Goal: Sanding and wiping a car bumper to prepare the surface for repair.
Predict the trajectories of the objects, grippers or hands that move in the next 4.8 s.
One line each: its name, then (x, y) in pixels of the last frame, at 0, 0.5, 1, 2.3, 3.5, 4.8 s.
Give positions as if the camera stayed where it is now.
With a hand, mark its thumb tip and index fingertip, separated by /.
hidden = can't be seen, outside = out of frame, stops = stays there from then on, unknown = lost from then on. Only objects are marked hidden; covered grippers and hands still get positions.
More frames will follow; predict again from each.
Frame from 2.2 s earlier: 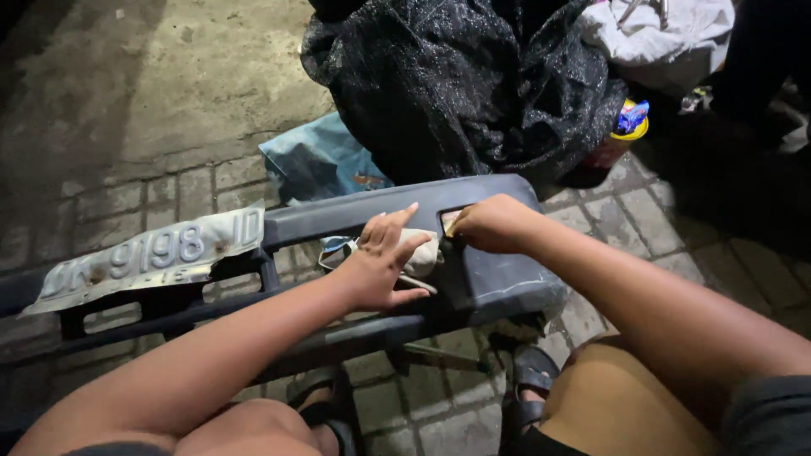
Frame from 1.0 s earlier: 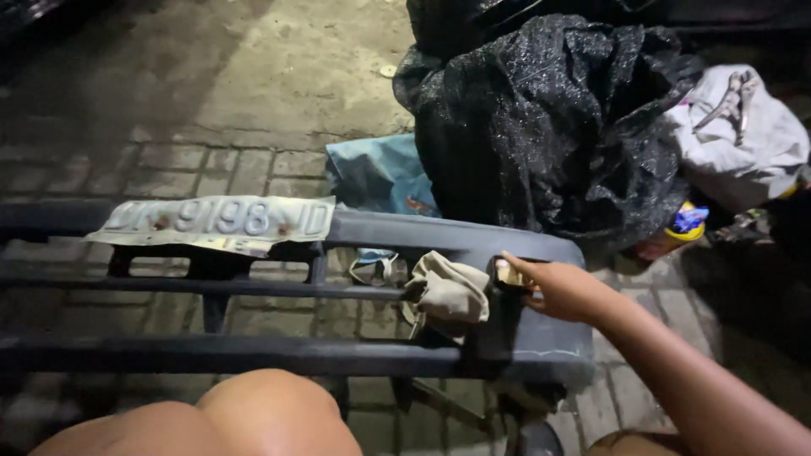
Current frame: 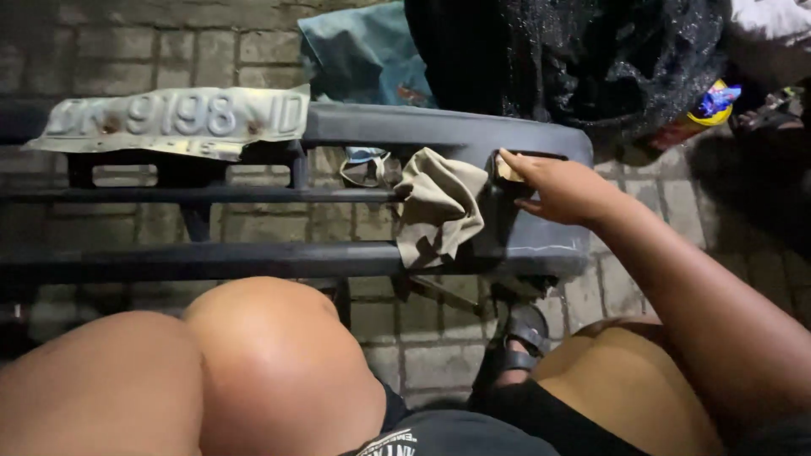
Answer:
beige wiping cloth: (438, 205) (438, 205) (457, 209) (405, 113) (457, 184) (384, 190)
small piece of sandpaper: (508, 167) (508, 169) (503, 167) (512, 135) (537, 207) (422, 192)
left hand: (370, 163)/(286, 104) (499, 77)/outside (433, 263)/(477, 203) (384, 136)/(382, 106) (432, 216)/(437, 182) (362, 191)/(359, 184)
right hand: (521, 205)/(501, 149) (518, 210)/(502, 156) (512, 201)/(494, 151) (527, 143)/(519, 139) (569, 211)/(546, 213) (447, 200)/(432, 200)

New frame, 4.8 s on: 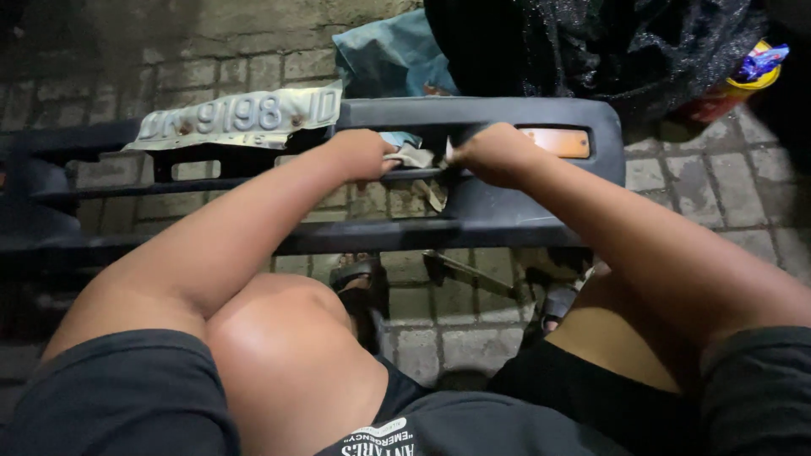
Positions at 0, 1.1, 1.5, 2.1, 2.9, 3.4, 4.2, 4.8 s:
beige wiping cloth: (416, 162) (424, 168) (473, 139) (454, 150) (429, 152) (414, 155) (415, 154) (403, 157)
small piece of sandpaper: (450, 155) (532, 111) (503, 147) (500, 184) (508, 149) (457, 215) hidden hidden
left hand: (395, 162)/(393, 158) (415, 162)/(402, 161) (473, 147)/(470, 143) (454, 180)/(438, 156) (420, 182)/(411, 156) (399, 186)/(393, 163) (397, 184)/(394, 162) (383, 189)/(375, 172)
right hand: (474, 160)/(460, 162) (562, 115)/(553, 126) (526, 150)/(522, 157) (522, 183)/(507, 183) (537, 156)/(523, 158) (478, 216)/(455, 214) (549, 265)/(540, 249) (547, 181)/(551, 179)

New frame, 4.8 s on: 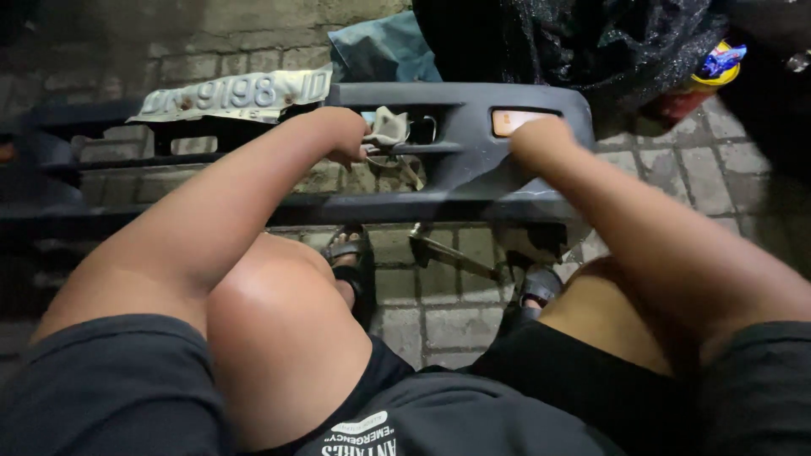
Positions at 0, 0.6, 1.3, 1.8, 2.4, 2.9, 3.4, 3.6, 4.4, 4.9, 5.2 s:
beige wiping cloth: (387, 129) (413, 89) (403, 51) (424, 51) (428, 57) (383, 58) (410, 66) (405, 58) (429, 63) (423, 70) (424, 70)
small piece of sandpaper: hidden (515, 84) (486, 78) (493, 72) (479, 80) (533, 69) (506, 83) (512, 73) (486, 73) stops
left hand: (367, 158)/(360, 144) (379, 105)/(365, 111) (396, 85)/(393, 55) (419, 82)/(429, 67) (419, 92)/(428, 74) (383, 77)/(383, 79) (394, 96)/(405, 78) (400, 90)/(407, 72) (422, 106)/(423, 73) (406, 107)/(413, 75) (408, 105)/(416, 77)
right hand: (519, 152)/(523, 152) (526, 81)/(534, 90) (497, 88)/(494, 88) (507, 87)/(494, 78) (496, 99)/(482, 83) (538, 79)/(541, 80) (517, 92)/(514, 87) (517, 85)/(515, 79) (493, 83)/(490, 79) (506, 93)/(495, 84) (488, 94)/(484, 87)

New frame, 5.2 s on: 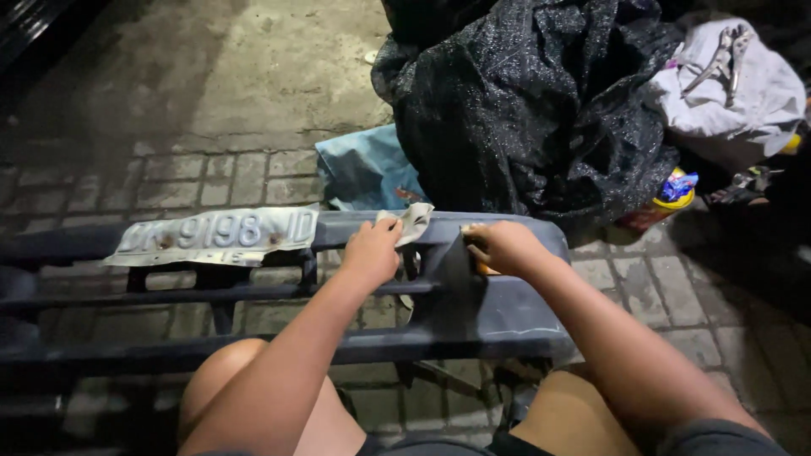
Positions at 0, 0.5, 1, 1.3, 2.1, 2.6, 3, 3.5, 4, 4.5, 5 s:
beige wiping cloth: (408, 222) (401, 224) (410, 221) (388, 206) (390, 216) (385, 211) (404, 227) (399, 223) (399, 214) (441, 221) (457, 219)
small piece of sandpaper: (469, 231) (467, 231) (469, 224) (437, 233) (462, 230) (432, 236) (448, 217) (459, 224) (448, 234) (462, 230) (479, 233)
left hand: (393, 255)/(400, 226) (382, 256)/(389, 226) (394, 252)/(402, 224) (381, 240)/(381, 210) (376, 244)/(382, 220) (376, 237)/(379, 214) (393, 257)/(399, 233) (386, 251)/(391, 229) (389, 239)/(392, 217) (449, 269)/(436, 223) (461, 260)/(448, 223)
right hand: (469, 248)/(465, 237) (476, 265)/(469, 232) (461, 260)/(465, 223) (434, 271)/(435, 236) (453, 267)/(462, 230) (426, 277)/(433, 237) (437, 248)/(447, 215) (448, 263)/(456, 225) (439, 281)/(444, 237) (447, 276)/(458, 235) (460, 275)/(473, 237)

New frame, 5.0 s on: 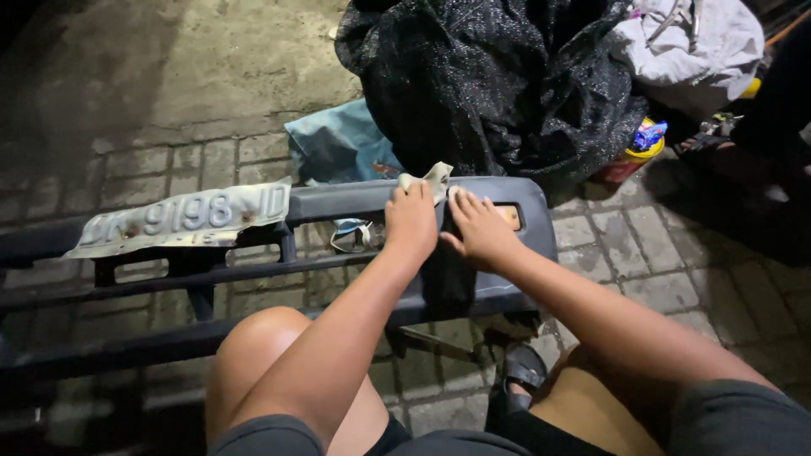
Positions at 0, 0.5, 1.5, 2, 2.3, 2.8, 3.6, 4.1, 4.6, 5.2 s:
beige wiping cloth: (432, 181) (425, 179) (353, 186) (439, 185) (483, 200) (425, 180) (357, 206) (399, 189) (478, 220) (449, 253)
small piece of sandpaper: (455, 193) (446, 189) (383, 185) (459, 190) (511, 207) (480, 189) (381, 206) (481, 189) (499, 231) (490, 214)
left hand: (440, 223)/(423, 185) (418, 201)/(417, 183) (345, 221)/(343, 194) (436, 224)/(430, 190) (472, 223)/(478, 209) (411, 202)/(415, 185) (338, 245)/(343, 219) (383, 223)/(387, 191) (455, 241)/(467, 224) (423, 271)/(438, 258)
right hand: (440, 237)/(450, 198) (433, 234)/(441, 195) (373, 233)/(375, 193) (440, 234)/(451, 195) (483, 245)/(499, 211) (449, 226)/(467, 189) (382, 263)/(374, 221) (455, 232)/(468, 195) (479, 282)/(484, 241) (477, 259)/(485, 218)

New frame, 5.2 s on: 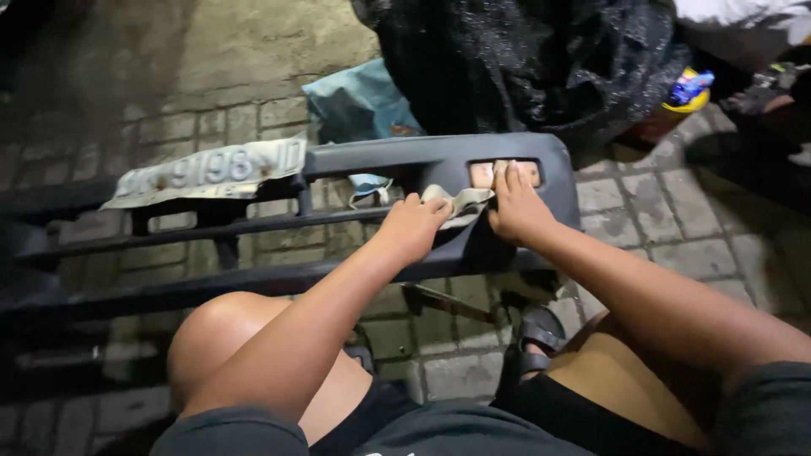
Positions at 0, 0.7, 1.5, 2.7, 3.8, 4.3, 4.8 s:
beige wiping cloth: (460, 205) (362, 215) (412, 212) (365, 215) (459, 209) (389, 213) (330, 221)
small piece of sandpaper: (504, 167) hidden hidden hidden (506, 190) (469, 176) (366, 208)
left hand: (434, 223)/(449, 211) (344, 243)/(346, 222) (399, 224)/(397, 221) (340, 225)/(349, 212) (437, 223)/(440, 206) (362, 227)/(366, 212) (302, 241)/(305, 222)
right hand: (490, 213)/(500, 172) (393, 242)/(387, 199) (455, 237)/(424, 209) (397, 248)/(383, 197) (497, 247)/(504, 202) (432, 223)/(464, 187) (366, 251)/(367, 224)

